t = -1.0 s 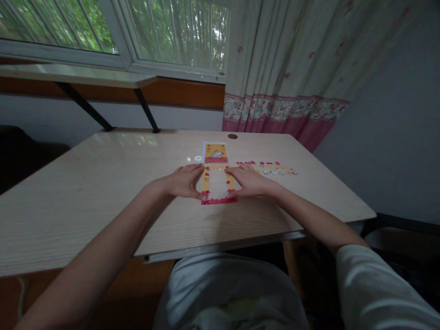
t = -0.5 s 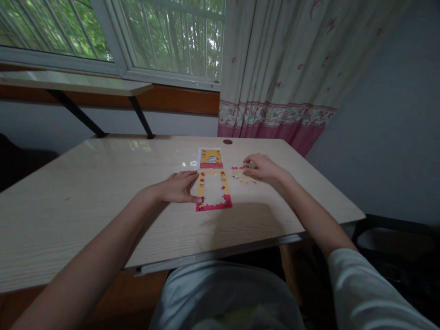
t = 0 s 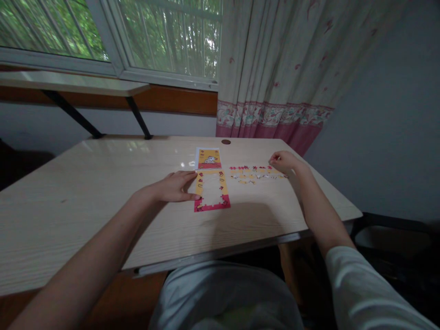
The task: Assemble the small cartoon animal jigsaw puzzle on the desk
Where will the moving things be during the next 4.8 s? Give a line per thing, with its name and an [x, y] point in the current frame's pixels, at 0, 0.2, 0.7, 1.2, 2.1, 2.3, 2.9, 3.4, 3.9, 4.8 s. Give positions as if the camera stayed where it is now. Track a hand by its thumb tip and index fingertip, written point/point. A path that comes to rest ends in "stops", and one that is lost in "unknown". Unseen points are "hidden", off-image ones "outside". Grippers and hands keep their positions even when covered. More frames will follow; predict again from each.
yellow jigsaw piece: hidden hidden hidden hidden hidden hidden [252, 173] [251, 172] [237, 170] [214, 176]
left hand: [199, 198]/[200, 175] [200, 198]/[201, 176] [200, 199]/[201, 176] [198, 198]/[199, 176] [199, 198]/[198, 176] [198, 199]/[198, 176] [199, 198]/[199, 176] [198, 198]/[198, 175] [203, 183]/[202, 177] [211, 177]/[210, 182]

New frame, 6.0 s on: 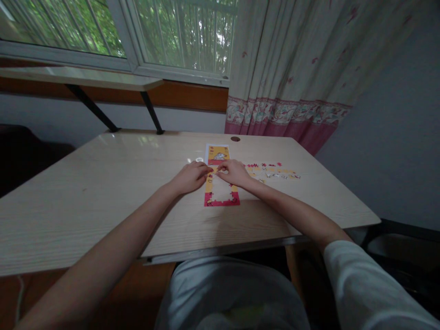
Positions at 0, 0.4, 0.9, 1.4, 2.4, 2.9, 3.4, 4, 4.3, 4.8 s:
yellow jigsaw piece: hidden hidden hidden hidden hidden [259, 170] [259, 169] [260, 169] [255, 166] [228, 176]
left hand: [207, 175]/[213, 172] [206, 176]/[213, 172] [208, 175]/[212, 173] [205, 174]/[211, 171] [205, 174]/[211, 171] [204, 175]/[210, 171] [205, 175]/[211, 171] [205, 176]/[211, 172] [205, 174]/[211, 171] [225, 185]/[223, 180]
right hand: [216, 172]/[218, 170] [217, 172]/[218, 170] [218, 172]/[217, 173] [242, 161]/[240, 163] [265, 166]/[262, 168] [259, 171]/[258, 170] [260, 173]/[259, 172] [261, 174]/[261, 172] [257, 170]/[257, 168] [229, 179]/[228, 176]

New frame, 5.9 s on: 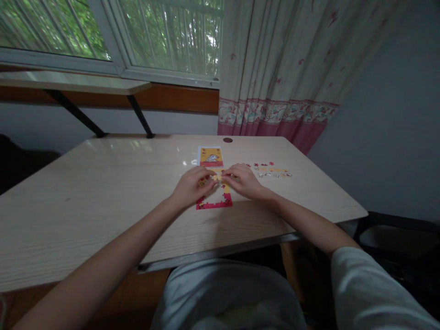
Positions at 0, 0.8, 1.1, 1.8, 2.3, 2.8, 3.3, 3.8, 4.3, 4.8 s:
yellow jigsaw piece: [219, 177] [226, 172] [229, 168] [227, 169] [221, 173] [215, 172] stops
left hand: [216, 182]/[214, 178] [210, 176]/[210, 172] [208, 174]/[208, 171] [203, 175]/[207, 174] stops
right hand: [223, 179]/[222, 179] [225, 172]/[226, 173] [231, 168]/[231, 170] [230, 169]/[229, 170] [224, 174]/[224, 175] [218, 171]/[217, 173] stops

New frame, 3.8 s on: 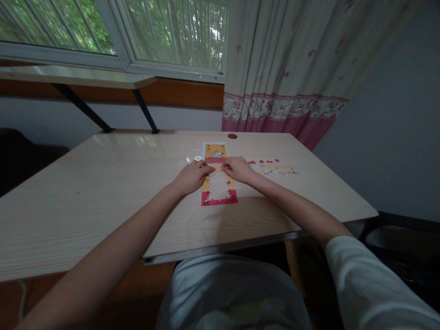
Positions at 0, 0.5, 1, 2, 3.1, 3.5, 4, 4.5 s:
yellow jigsaw piece: hidden hidden hidden hidden [270, 166] [270, 165] [263, 160] [227, 170]
left hand: [208, 173]/[214, 170] [207, 173]/[214, 171] [207, 173]/[214, 171] [206, 173]/[214, 171] [207, 174]/[216, 170] [207, 174]/[216, 170] [206, 174]/[215, 169] [225, 177]/[226, 171]
right hand: [224, 168]/[224, 170] [223, 168]/[223, 170] [223, 168]/[220, 170] [263, 156]/[261, 158] [272, 166]/[272, 166] [269, 169]/[270, 168] [260, 164]/[261, 160] [227, 173]/[229, 169]

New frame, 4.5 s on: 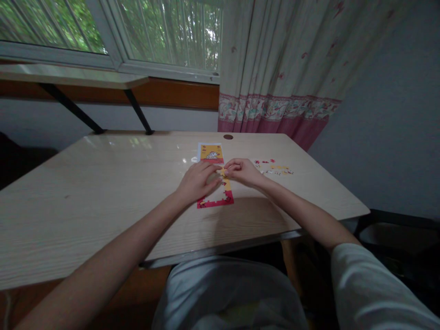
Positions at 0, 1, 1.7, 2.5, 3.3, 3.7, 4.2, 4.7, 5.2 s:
left hand: [221, 178]/[221, 172] [216, 173]/[218, 168] [207, 171]/[208, 167] [200, 173]/[206, 172] stops

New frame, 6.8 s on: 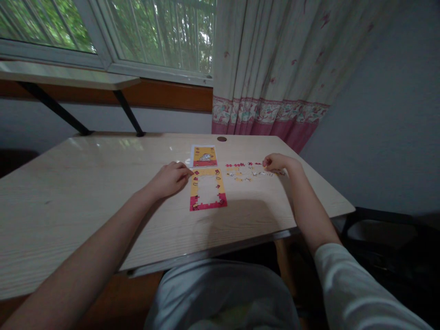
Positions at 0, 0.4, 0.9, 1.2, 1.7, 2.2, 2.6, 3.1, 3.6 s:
right hand: [267, 170]/[265, 168] [265, 170]/[265, 168] [263, 170]/[262, 167] [262, 170]/[263, 169] [249, 172]/[248, 171] [279, 165]/[277, 165] [281, 170]/[284, 170] [277, 168]/[281, 168] [278, 170]/[280, 170]

